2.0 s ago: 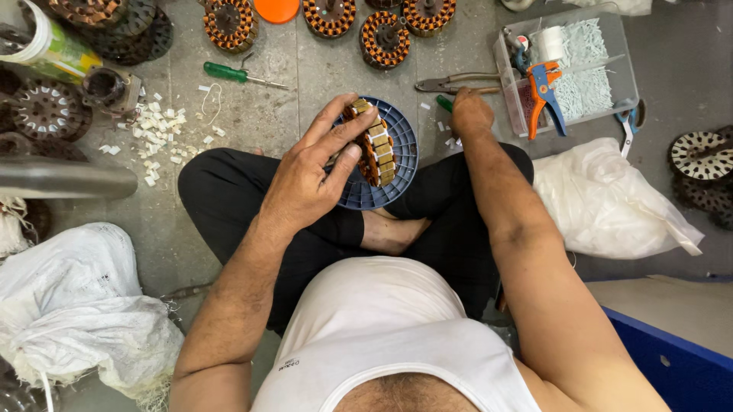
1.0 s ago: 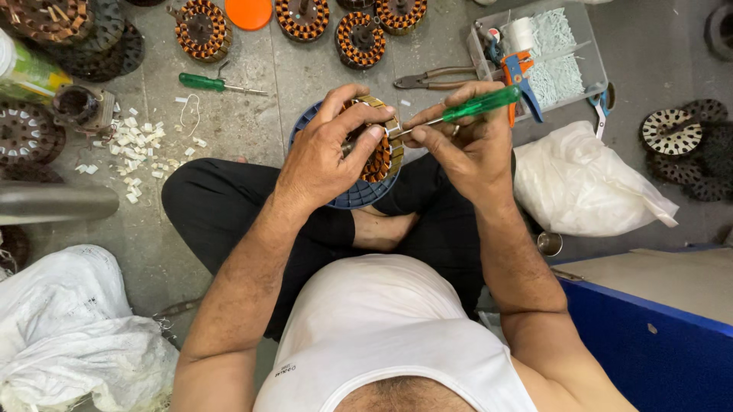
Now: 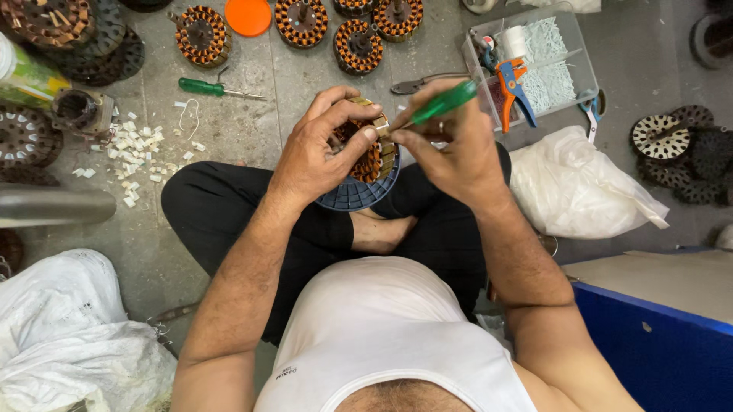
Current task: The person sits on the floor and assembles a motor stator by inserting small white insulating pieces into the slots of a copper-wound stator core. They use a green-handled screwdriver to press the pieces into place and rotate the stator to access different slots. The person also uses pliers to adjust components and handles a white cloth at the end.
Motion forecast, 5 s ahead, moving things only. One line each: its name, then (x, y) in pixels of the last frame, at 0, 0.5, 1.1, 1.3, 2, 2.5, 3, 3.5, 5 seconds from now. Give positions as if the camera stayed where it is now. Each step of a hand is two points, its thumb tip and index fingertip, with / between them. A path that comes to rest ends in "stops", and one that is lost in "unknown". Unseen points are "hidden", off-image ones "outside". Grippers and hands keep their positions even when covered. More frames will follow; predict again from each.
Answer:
copper-wound stator with shaft: (368, 141) (367, 139) (366, 138) (366, 141) (370, 157) (370, 156) (372, 160) (378, 164) (379, 163)
green-handled screwdriver: (426, 112) (432, 95) (407, 113) (421, 127) (462, 189) (456, 196) (464, 208) (448, 199) (449, 188)
left hand: (375, 133)/(376, 110) (374, 133)/(376, 111) (375, 133)/(376, 110) (376, 139)/(376, 114) (395, 200)/(390, 154) (394, 200)/(392, 153) (391, 203)/(388, 154) (389, 198)/(392, 155) (388, 194)/(389, 153)
right hand: (396, 133)/(417, 94) (400, 125)/(434, 76) (384, 134)/(412, 98) (393, 144)/(421, 112) (426, 191)/(455, 178) (421, 194)/(446, 183) (418, 199)/(436, 194) (412, 185)/(412, 172) (402, 184)/(405, 171)

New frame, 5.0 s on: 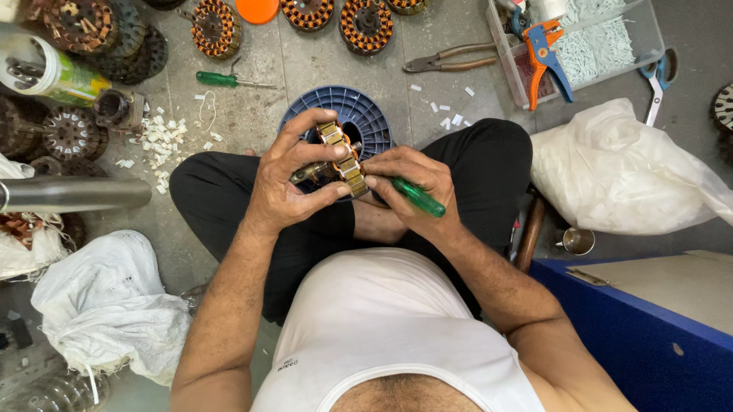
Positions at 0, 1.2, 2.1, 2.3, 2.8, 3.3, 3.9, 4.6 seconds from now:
copper-wound stator with shaft: (341, 159) (339, 152) (321, 146) (302, 132) (311, 137) (311, 137) (306, 136) (299, 134)
green-handled screwdriver: (403, 188) (471, 88) (455, 94) (450, 102) (416, 109) (416, 109) (425, 108) (434, 107)
left hand: (350, 192)/(341, 150) (318, 188)/(293, 153) (327, 142)/(318, 126) (309, 126)/(301, 109) (284, 135)/(271, 113) (276, 188)/(272, 181) (337, 155)/(325, 140) (292, 126)/(281, 117)
right hand: (365, 180)/(367, 168) (464, 98)/(470, 87) (469, 94)/(479, 82) (467, 96)/(477, 86) (453, 76)/(459, 68) (320, 169)/(330, 144) (321, 140)/(327, 130) (426, 116)/(436, 104)

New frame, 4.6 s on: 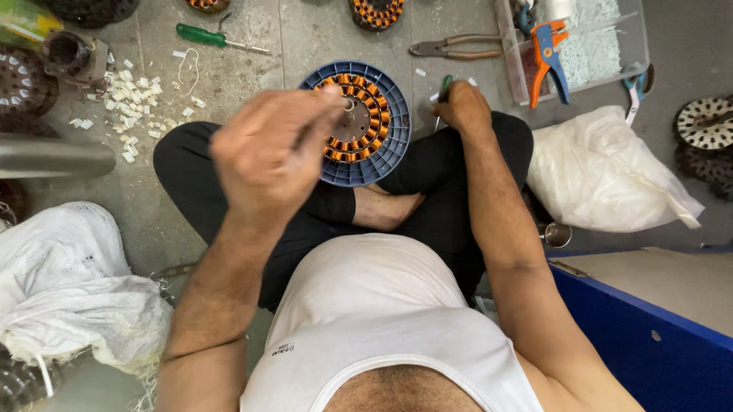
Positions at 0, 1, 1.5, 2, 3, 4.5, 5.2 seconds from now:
copper-wound stator with shaft: (349, 118) (353, 141) (364, 118) (392, 104) (380, 105) stops
left hand: (342, 109)/(334, 98) (349, 174)/(305, 72) (346, 108)/(329, 62) (409, 79)/(380, 55) (355, 101)/(353, 73) (380, 128)/(385, 115) (369, 128)/(375, 121)
right hand: (433, 109)/(443, 98) (390, 165)/(397, 146) (388, 153)/(390, 145) (412, 119)/(410, 100) (416, 121)/(418, 110) (416, 124)/(423, 113) (421, 118)/(418, 112)

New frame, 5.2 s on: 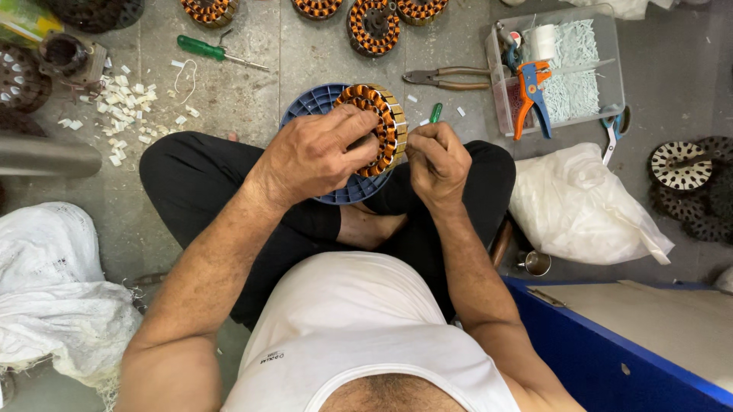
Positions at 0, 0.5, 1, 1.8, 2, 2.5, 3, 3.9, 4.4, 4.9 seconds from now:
copper-wound stator with shaft: (370, 130) (370, 131) (371, 131) (371, 129) (357, 139) (347, 141) (347, 143) stops
left hand: (361, 149)/(367, 143) (370, 153)/(371, 147) (364, 147)/(371, 137) (390, 181)/(389, 87) (373, 187)/(355, 97) (347, 198)/(336, 108) (340, 199)/(341, 105) (335, 210)/(349, 123) (331, 207)/(345, 119) (352, 199)/(359, 105)
right hand: (410, 142)/(407, 137) (409, 145)/(405, 138) (412, 133)/(408, 128) (433, 140)/(441, 126) (406, 161)/(418, 134) (388, 142)/(392, 125) (363, 144)/(364, 133) (362, 164)/(365, 143) (370, 166)/(378, 149) (366, 159)/(369, 141)

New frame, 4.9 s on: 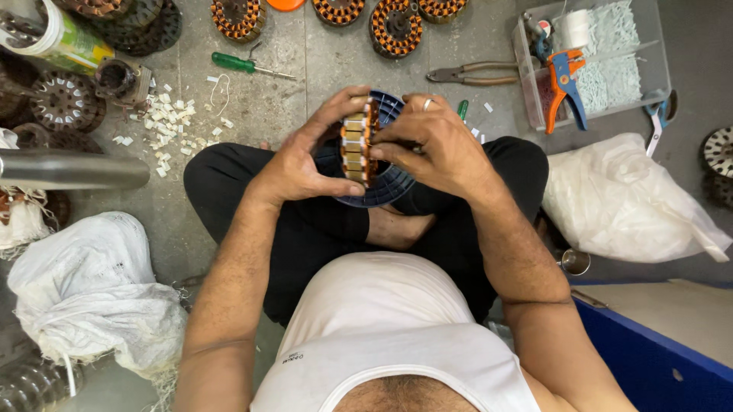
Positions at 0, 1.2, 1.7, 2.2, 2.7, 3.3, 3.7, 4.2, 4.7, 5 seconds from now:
copper-wound stator with shaft: (359, 145) (389, 141) (391, 142) (391, 142) (353, 139) (344, 139) (349, 143) (345, 147) stops
green-handled screwdriver: (462, 116) (462, 116) (462, 116) (462, 116) (462, 116) (465, 91) (505, 125) (408, 151) (403, 154) (400, 153)
left hand: (362, 198)/(364, 105) (402, 193)/(398, 100) (404, 195)/(400, 102) (404, 192)/(402, 102) (384, 174)/(349, 97) (378, 180)/(338, 119) (378, 182)/(354, 148) (372, 185)/(354, 157) stops
right hand: (375, 158)/(377, 140) (420, 151)/(423, 139) (426, 154)/(432, 142) (430, 151)/(434, 142) (463, 104)/(469, 94) (462, 97)/(481, 65) (502, 127)/(528, 108) (398, 156)/(421, 135) (393, 157)/(409, 141) (390, 155)/(403, 140)

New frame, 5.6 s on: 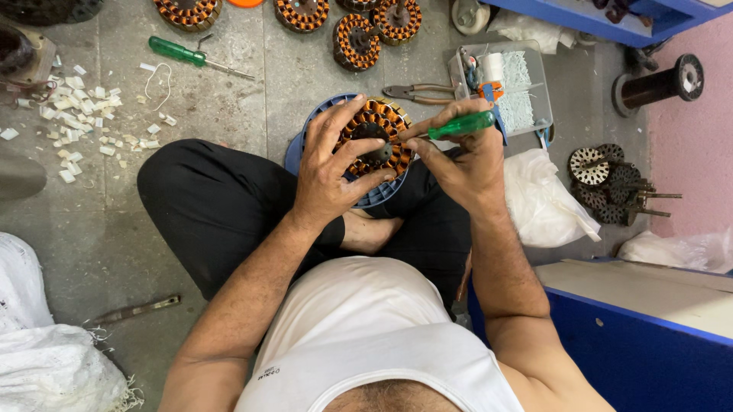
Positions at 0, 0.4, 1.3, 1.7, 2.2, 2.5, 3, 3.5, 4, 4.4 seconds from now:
green-handled screwdriver: (440, 130) (439, 134) (442, 132) (445, 133) (439, 154) (440, 147) (440, 152) (438, 154) (443, 127) (451, 135)
right hand: (413, 142)/(442, 119) (416, 141)/(444, 119) (416, 139)/(443, 118) (415, 140)/(440, 122) (413, 147)/(436, 140) (414, 145)/(441, 133) (421, 148)/(448, 135) (415, 147)/(436, 137) (413, 135)/(440, 109) (419, 141)/(448, 120)

